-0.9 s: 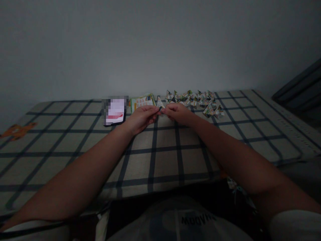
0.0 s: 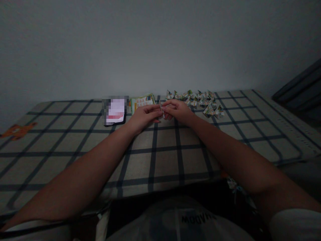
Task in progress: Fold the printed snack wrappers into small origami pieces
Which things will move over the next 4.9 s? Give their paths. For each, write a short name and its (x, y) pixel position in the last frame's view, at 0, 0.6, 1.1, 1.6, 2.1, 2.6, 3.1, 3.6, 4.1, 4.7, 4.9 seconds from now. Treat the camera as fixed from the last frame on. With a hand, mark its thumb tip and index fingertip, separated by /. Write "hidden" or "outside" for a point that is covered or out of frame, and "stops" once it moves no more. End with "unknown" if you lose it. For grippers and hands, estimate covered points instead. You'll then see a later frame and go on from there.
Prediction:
small folded wrapper origami: (162, 110) (160, 111) (160, 111) (160, 109) (160, 111) (161, 111) (161, 112) (159, 113) (160, 114) stops
left hand: (164, 113)/(165, 108) (162, 111)/(163, 108) (158, 108)/(158, 98) (161, 112)/(154, 94) (162, 109)/(159, 113) (163, 110)/(158, 115) (163, 114)/(156, 119) (161, 108)/(154, 116) (162, 113)/(156, 122) (163, 118)/(153, 124) (161, 116)/(152, 123)
right hand: (160, 109)/(162, 108) (161, 109)/(159, 103) (164, 111)/(157, 108) (158, 112)/(161, 110) (161, 114)/(165, 116) (163, 110)/(166, 112) (162, 114)/(170, 117) (161, 110)/(169, 120) (162, 110)/(169, 118) (162, 117)/(170, 119) (161, 115)/(169, 118)

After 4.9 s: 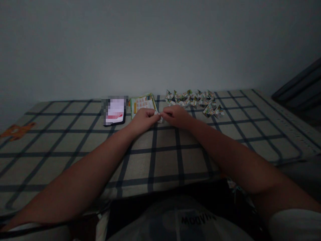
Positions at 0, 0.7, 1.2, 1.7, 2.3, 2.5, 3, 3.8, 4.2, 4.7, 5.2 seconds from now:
small folded wrapper origami: (160, 116) (160, 108) (162, 111) (162, 111) (162, 110) (161, 108) (159, 104) (159, 105) (158, 105) (159, 108) (159, 109)
left hand: (161, 116)/(152, 123) (163, 110)/(155, 115) (163, 113)/(160, 114) (163, 111)/(161, 113) (162, 108)/(160, 113) (161, 107)/(158, 113) (154, 99)/(154, 102) (156, 101)/(155, 103) (154, 99)/(152, 101) (161, 106)/(158, 114) (162, 108)/(159, 116)
right hand: (161, 115)/(169, 118) (163, 107)/(168, 116) (162, 109)/(161, 109) (161, 108)/(161, 109) (161, 106)/(162, 106) (163, 103)/(164, 104) (165, 101)/(168, 103) (160, 111)/(163, 110) (162, 105)/(166, 108) (160, 107)/(163, 105) (160, 107)/(166, 112)

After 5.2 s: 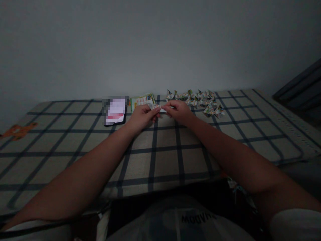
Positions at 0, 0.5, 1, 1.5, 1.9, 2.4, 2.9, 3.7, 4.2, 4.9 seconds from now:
small folded wrapper origami: (159, 108) (159, 110) (161, 111) (163, 114) (162, 113) (163, 111) (160, 114) stops
left hand: (162, 108)/(159, 115) (160, 109)/(157, 116) (160, 106)/(160, 117) (164, 114)/(161, 124) (164, 113)/(160, 122) (164, 113)/(159, 122) (163, 115)/(156, 122) (162, 110)/(162, 114) (159, 116)/(162, 112) (159, 114)/(161, 114)
right hand: (160, 107)/(166, 112) (159, 112)/(164, 118) (161, 104)/(168, 117) (160, 106)/(169, 117) (160, 109)/(171, 116) (160, 107)/(171, 116) (158, 108)/(167, 116) (162, 105)/(167, 112) (163, 113)/(161, 112) (162, 112)/(165, 116)

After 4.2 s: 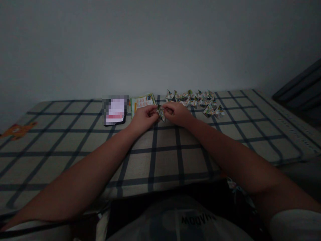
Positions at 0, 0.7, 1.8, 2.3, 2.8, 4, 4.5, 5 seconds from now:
small folded wrapper origami: (161, 112) (162, 115) (161, 114) (161, 114) (162, 114) (156, 109) stops
left hand: (160, 116)/(162, 112) (159, 114)/(161, 114) (158, 115)/(162, 112) (157, 115)/(162, 113) (159, 114)/(161, 111) (156, 111)/(157, 104) stops
right hand: (163, 113)/(162, 112) (162, 112)/(165, 116) (164, 112)/(166, 116) (165, 113)/(166, 116) (164, 113)/(169, 117) (159, 114)/(159, 117) (159, 113)/(159, 114) (159, 114)/(161, 114)

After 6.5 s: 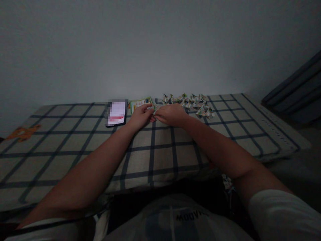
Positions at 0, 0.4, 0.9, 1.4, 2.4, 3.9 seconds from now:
small folded wrapper origami: (154, 111) (154, 112) (167, 106) (192, 111) hidden (194, 112)
green and white printed wrapper sheet: (141, 104) (141, 104) (141, 104) (141, 104) (141, 104) (151, 113)
right hand: (156, 116)/(159, 116) (157, 117)/(159, 116) (172, 111)/(174, 112) (193, 115)/(194, 116) (172, 120)/(175, 121) (155, 113)/(159, 112)

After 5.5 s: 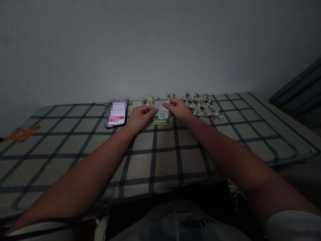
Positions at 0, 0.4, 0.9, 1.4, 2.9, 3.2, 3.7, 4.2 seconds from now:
green and white printed wrapper sheet: (161, 112) (162, 112) (162, 112) (162, 112) (158, 108) stops

